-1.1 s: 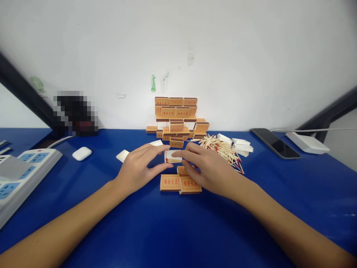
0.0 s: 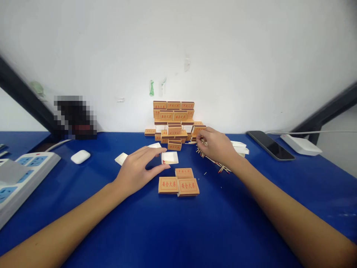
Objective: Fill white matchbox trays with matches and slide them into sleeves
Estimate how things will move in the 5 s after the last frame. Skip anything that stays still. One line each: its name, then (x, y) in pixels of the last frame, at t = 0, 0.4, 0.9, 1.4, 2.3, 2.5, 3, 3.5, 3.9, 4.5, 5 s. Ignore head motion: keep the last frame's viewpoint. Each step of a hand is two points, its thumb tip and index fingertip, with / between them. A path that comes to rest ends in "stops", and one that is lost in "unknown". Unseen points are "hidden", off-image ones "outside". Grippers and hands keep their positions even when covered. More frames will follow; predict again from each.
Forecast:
few red-tipped matches: hidden (191, 146) (191, 153) (195, 156) (197, 158) (195, 158) (192, 157) (191, 159) stops
right hand: (200, 140)/(198, 141) (195, 145)/(194, 146) (194, 151)/(192, 154) (198, 150)/(195, 152) (197, 151)/(209, 162) (192, 154)/(202, 162) (196, 158)/(199, 160) (197, 160)/(200, 165) (194, 157)/(197, 161) stops

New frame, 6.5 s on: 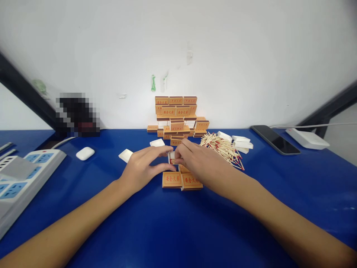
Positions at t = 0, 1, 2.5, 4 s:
right hand: (181, 157)/(179, 159) (203, 141)/(195, 140) (199, 143)/(202, 145) (199, 150)/(200, 154)

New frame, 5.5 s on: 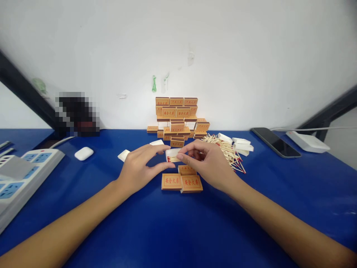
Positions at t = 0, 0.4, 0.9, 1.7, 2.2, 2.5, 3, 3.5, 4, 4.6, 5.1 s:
red-tipped wooden match: hidden hidden hidden (198, 156) (197, 156) (198, 156) (186, 156) (176, 159) hidden hidden hidden
small bunch of red-tipped matches: hidden hidden hidden hidden hidden hidden hidden hidden (200, 156) (197, 152) (196, 147)
right hand: (178, 155)/(178, 156) (184, 158)/(178, 159) (193, 147)/(188, 149) (200, 149)/(197, 152) (199, 154)/(201, 157) (199, 154)/(203, 158) (190, 153)/(191, 158) (192, 148)/(190, 153) (200, 157)/(200, 158) (198, 151)/(199, 154) (197, 147)/(196, 150)

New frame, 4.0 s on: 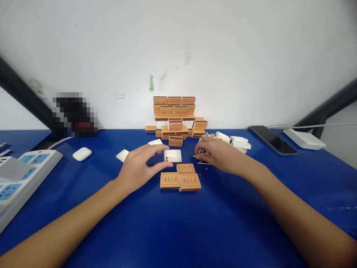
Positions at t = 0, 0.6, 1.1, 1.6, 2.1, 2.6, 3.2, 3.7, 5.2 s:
small bunch of red-tipped matches: (197, 155) (195, 150) (193, 146) (189, 147) (177, 148) (176, 150) (180, 145) (177, 148) (172, 152)
left hand: (171, 165)/(168, 149) (171, 165)/(168, 149) (171, 164)/(168, 148) (171, 165)/(168, 149) (177, 165)/(169, 148) (173, 161)/(166, 145) (175, 164)/(169, 147) (173, 160)/(164, 144) (172, 159)/(163, 143)
right hand: (197, 155)/(198, 156) (196, 149)/(197, 152) (195, 146)/(194, 149) (187, 143)/(189, 147) (178, 144)/(178, 146) (182, 144)/(180, 142) (184, 139)/(186, 139) (180, 143)/(181, 143) (178, 147)/(176, 149)

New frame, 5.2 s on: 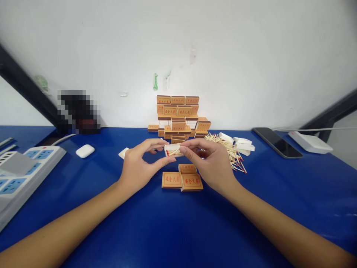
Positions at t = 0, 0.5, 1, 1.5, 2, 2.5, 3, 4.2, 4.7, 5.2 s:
red-tipped wooden match: hidden hidden hidden hidden hidden (180, 158) (184, 145) (175, 154) (176, 156) (176, 157)
left hand: (175, 158)/(166, 142) (175, 159)/(167, 143) (175, 159)/(167, 144) (176, 162)/(170, 145) (175, 163)/(170, 146) (169, 153)/(162, 139) (171, 156)/(165, 142) (176, 165)/(172, 147) stops
right hand: (181, 147)/(179, 149) (185, 143)/(186, 146) (184, 144)/(185, 147) (183, 145)/(180, 149) (189, 154)/(188, 156) (186, 154)/(181, 156) (190, 145)/(190, 149) (183, 154)/(181, 157) (181, 156)/(181, 159) (181, 156)/(181, 159)

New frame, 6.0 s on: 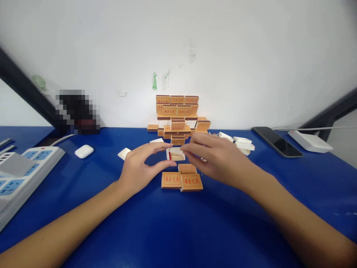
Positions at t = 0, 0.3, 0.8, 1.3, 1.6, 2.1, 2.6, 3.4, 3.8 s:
red-tipped wooden match: hidden (206, 160) (205, 160) (185, 153) (179, 159) (177, 156) hidden hidden hidden
red-tipped wooden match: hidden hidden hidden hidden hidden (206, 163) (204, 164) (202, 157) (203, 152)
right hand: (190, 151)/(186, 153) (210, 152)/(209, 154) (210, 157)/(209, 161) (195, 151)/(192, 154) (187, 159)/(183, 163) (208, 152)/(207, 157) (206, 161)/(208, 165) (204, 156)/(193, 155) (203, 152)/(199, 155)

